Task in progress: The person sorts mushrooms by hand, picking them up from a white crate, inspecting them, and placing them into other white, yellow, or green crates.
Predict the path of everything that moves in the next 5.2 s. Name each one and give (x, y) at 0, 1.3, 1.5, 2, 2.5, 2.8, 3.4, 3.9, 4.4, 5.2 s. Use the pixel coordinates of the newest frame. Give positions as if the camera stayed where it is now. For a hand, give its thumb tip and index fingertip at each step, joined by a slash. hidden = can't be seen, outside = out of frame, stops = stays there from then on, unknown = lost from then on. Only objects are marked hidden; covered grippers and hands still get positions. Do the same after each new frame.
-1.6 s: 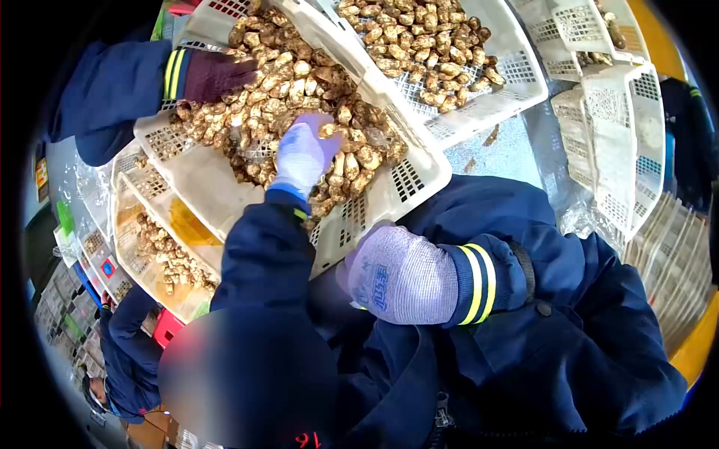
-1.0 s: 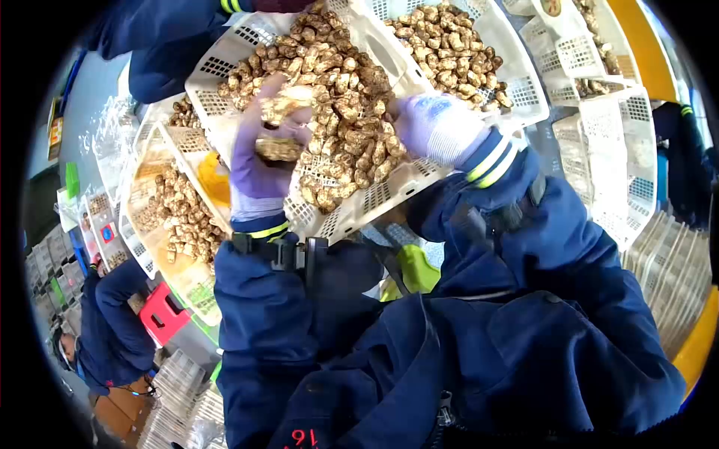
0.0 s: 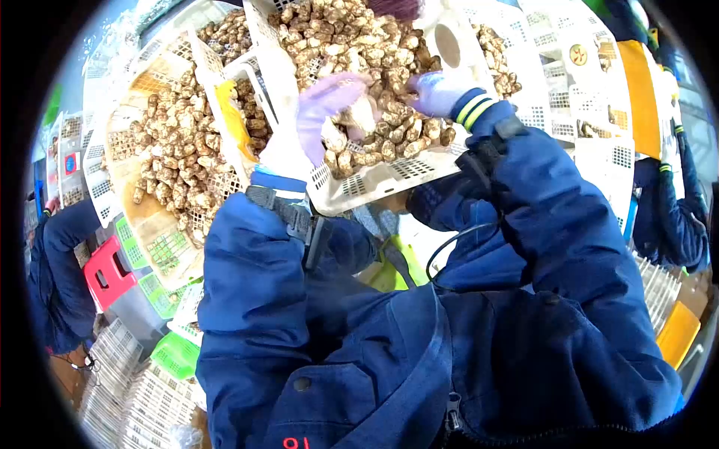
small bunch of pale mushrooms: hidden hidden (373, 97) (305, 79) (332, 92) (342, 99) (341, 110) (292, 81) hidden hidden
left hand: (353, 101)/(368, 78) (345, 79)/(366, 69) (355, 69)/(393, 75) (300, 57)/(316, 49) (334, 77)/(322, 63) (349, 77)/(350, 68) (356, 71)/(363, 69) (284, 59)/(294, 42) (233, 59)/(221, 43) (288, 46)/(304, 40)
right hand: (407, 98)/(411, 82) (434, 97)/(413, 100) (443, 62)/(425, 63) (411, 124)/(391, 112) (424, 44)/(421, 34) (382, 49)/(375, 35) (387, 55)/(378, 53) (411, 76)/(392, 75) (496, 41)/(491, 18) (416, 51)/(414, 44)

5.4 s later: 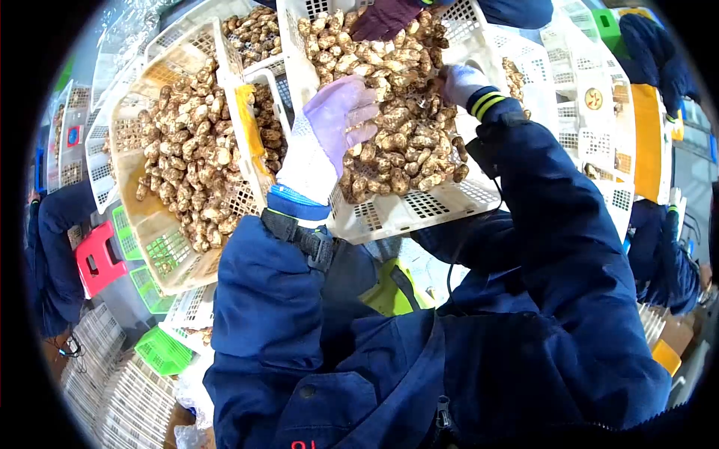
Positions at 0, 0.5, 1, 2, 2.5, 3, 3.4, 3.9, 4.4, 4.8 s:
short mottled mushroom: hidden (328, 119) (338, 123) (388, 152) (381, 141) (305, 124) (335, 144) hidden hidden hidden
long pale mushroom: hidden hidden (459, 128) (487, 100) (461, 75) (327, 95) (365, 123) (193, 112) hidden hidden
left hand: (351, 82)/(357, 79) (340, 97)/(333, 80) (349, 88)/(352, 75) (407, 127)/(424, 96) (397, 116)/(404, 80) (347, 107)/(336, 64) (357, 139)/(359, 82) (193, 111)/(178, 80) (90, 146)/(89, 131) (394, 155)/(398, 133)
right hand: (437, 81)/(440, 76) (400, 131)/(391, 109) (447, 154)/(453, 123) (509, 100)/(469, 97) (469, 99)/(456, 74) (402, 144)/(395, 135) (373, 84)/(377, 79) (406, 138)/(407, 126) (361, 77)/(352, 70) (378, 106)/(384, 97)

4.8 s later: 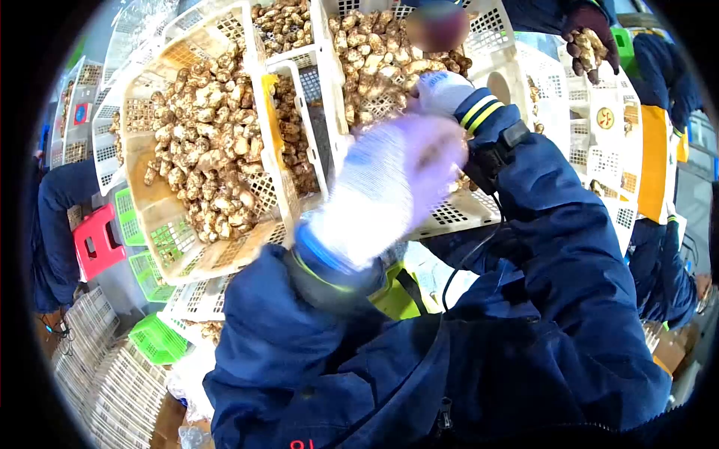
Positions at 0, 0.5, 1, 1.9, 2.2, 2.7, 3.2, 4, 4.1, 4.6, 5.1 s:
pair of mottled mushrooms: hidden hidden hidden hidden hidden hidden hidden (413, 100) (416, 105) (558, 111) hidden
left hand: (442, 163)/(445, 141) (547, 220)/(543, 206) (557, 232)/(555, 219) (584, 257)/(585, 245) (567, 218)/(564, 206) (571, 220)/(566, 211) (563, 205)/(558, 191) (576, 223)/(574, 211) (577, 225)/(574, 213) (577, 233)/(575, 219) (563, 227)/(561, 217)
right hand: (406, 110)/(412, 101) (385, 109)/(383, 93) (404, 86)/(381, 70) (522, 108)/(517, 91) (379, 75)/(360, 58) (406, 81)/(402, 78) (372, 78)/(378, 63) (418, 80)/(387, 77) (422, 80)/(389, 75) (561, 102)/(559, 90) (418, 84)/(410, 69)

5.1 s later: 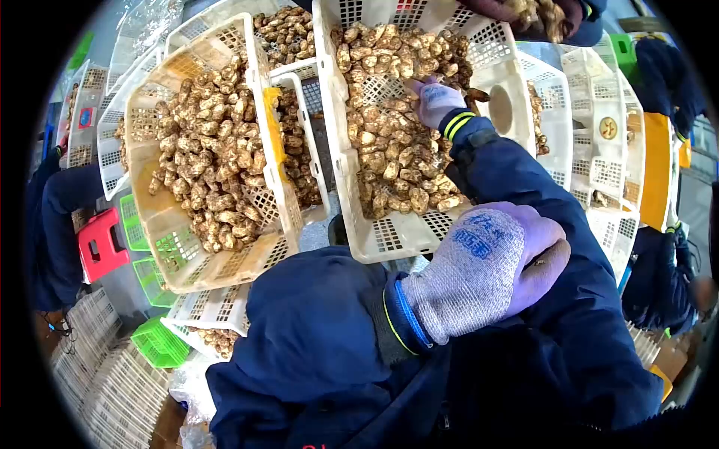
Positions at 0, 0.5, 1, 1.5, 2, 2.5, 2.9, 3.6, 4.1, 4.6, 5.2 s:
small bunch of brown mushrooms: hidden hidden hidden hidden hidden hidden hidden (281, 395) (226, 320) (164, 332) hidden
left hand: (556, 253)/(555, 242) (552, 254)/(550, 243) (556, 261)/(555, 249) (551, 249)/(550, 235) (551, 250)/(548, 238) (565, 267)/(565, 254) (558, 253)/(557, 241) (206, 360)/(247, 325) (230, 334)/(228, 324) (182, 343)/(178, 331) (184, 395)/(175, 376)
right hand: (420, 98)/(412, 83) (432, 70)/(425, 55) (432, 82)/(432, 65) (426, 77)/(424, 70) (407, 93)/(415, 90) (402, 70)/(396, 60) (413, 94)/(416, 82) (295, 402)/(231, 412) (379, 375)/(355, 360) (405, 357)/(385, 339) (554, 238)/(553, 210)

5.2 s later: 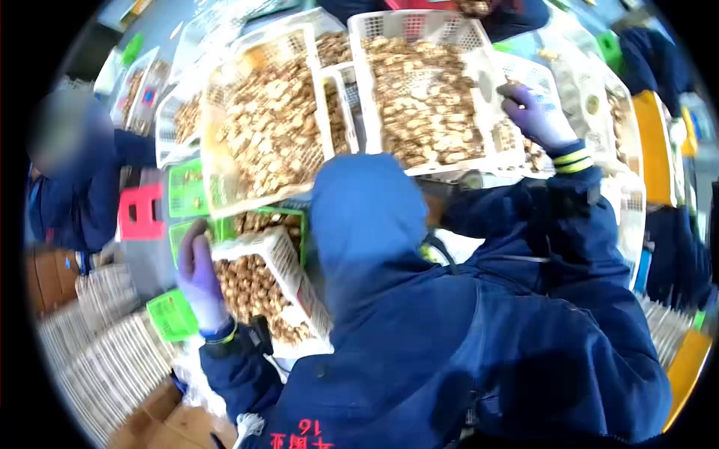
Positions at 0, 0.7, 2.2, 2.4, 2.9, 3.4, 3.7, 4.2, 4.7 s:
handful of mottled mushrooms: hidden hidden (407, 99) (407, 105) (414, 103) (413, 110) (419, 106) (300, 61) hidden
left hand: (201, 238)/(202, 223) (463, 105)/(467, 110) (392, 79)/(404, 86) (393, 81)/(395, 91) (408, 89)/(414, 87) (395, 83)/(401, 96) (401, 86)/(411, 94) (305, 56)/(295, 51) (323, 52)/(324, 42)
right hand: (508, 104)/(504, 94) (453, 73)/(446, 62) (393, 52)/(393, 43) (413, 65)/(419, 61) (392, 61)/(392, 53) (402, 62)/(404, 59) (400, 74)/(391, 71) (441, 79)/(436, 75) (442, 90)/(434, 83)

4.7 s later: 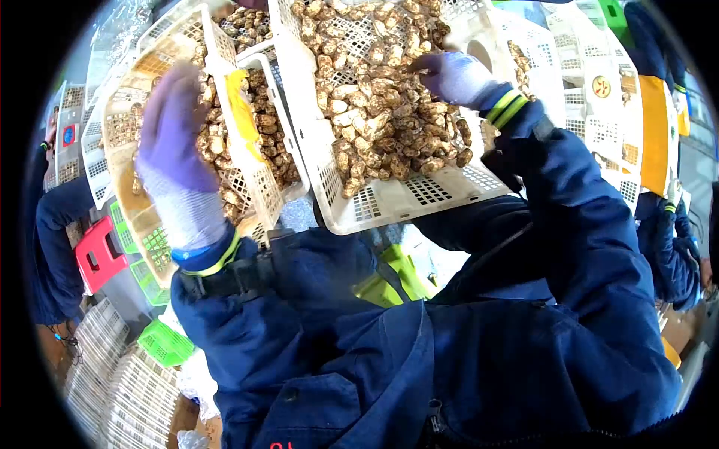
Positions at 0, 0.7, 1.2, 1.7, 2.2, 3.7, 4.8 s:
large brown-capped mushroom: (421, 76) (554, 183) hidden hidden hidden hidden hidden
left hand: (188, 99)/(189, 71) (378, 125)/(377, 111) (397, 96)/(405, 76) (413, 68)/(406, 60) (423, 130)/(413, 119) (419, 120)/(428, 118) (475, 154)/(483, 156)
right hand: (418, 83)/(404, 69) (553, 180)/(536, 166) (549, 237)/(548, 224) (549, 235)/(545, 217) (549, 233)/(542, 213) (548, 232)/(551, 227) (555, 253)/(547, 230)

